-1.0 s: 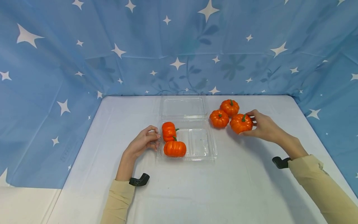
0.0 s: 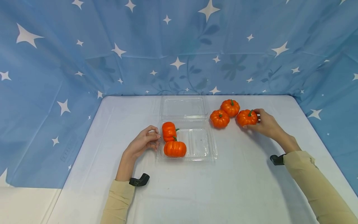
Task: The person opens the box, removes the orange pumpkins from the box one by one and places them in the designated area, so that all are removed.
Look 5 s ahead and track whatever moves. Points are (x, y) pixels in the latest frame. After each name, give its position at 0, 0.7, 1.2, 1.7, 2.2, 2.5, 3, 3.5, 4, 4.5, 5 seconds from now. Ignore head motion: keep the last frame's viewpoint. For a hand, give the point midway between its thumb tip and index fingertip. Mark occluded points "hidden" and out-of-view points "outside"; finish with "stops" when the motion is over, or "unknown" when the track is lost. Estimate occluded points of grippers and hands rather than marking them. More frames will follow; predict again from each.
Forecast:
right hand: (253, 119) (252, 116) (249, 112) (239, 110) (223, 113) (215, 116) (202, 124) (188, 136) (180, 144) (177, 148) (178, 147)

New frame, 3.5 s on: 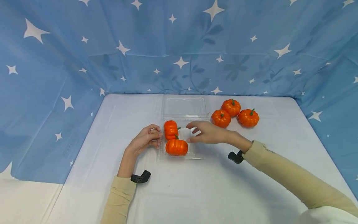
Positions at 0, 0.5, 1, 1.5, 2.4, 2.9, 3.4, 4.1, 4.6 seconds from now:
orange toy pumpkin: (177, 147) (177, 147) (176, 147) (177, 147) (185, 146) (191, 146) (194, 145) (203, 143) (218, 137)
orange toy pumpkin: (171, 129) (171, 129) (171, 129) (171, 129) (176, 130) (180, 131) (186, 130) stops
right hand: (190, 134) (182, 143) (179, 147) (180, 146) (189, 145) (195, 146) (199, 146) (208, 145) (223, 139)

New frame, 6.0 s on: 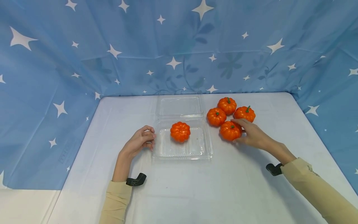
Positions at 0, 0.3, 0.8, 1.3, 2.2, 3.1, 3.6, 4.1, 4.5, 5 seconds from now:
orange toy pumpkin: (180, 132) (180, 132) (180, 132) (180, 132) (180, 132) (178, 135) (180, 139) (182, 144) (184, 144) (188, 141)
right hand: (236, 131) (236, 130) (233, 128) (221, 123) (193, 126) (183, 134) (183, 140) (182, 144) (184, 143) (190, 141)

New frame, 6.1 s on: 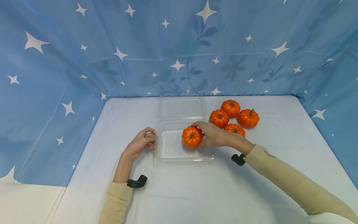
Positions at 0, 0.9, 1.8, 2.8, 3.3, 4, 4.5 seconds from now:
orange toy pumpkin: (192, 137) (204, 131) (233, 127) (260, 128) (257, 132) (256, 130) (253, 131)
right hand: (199, 136) (211, 131) (241, 129) (269, 131) (266, 134) (264, 132) (261, 132)

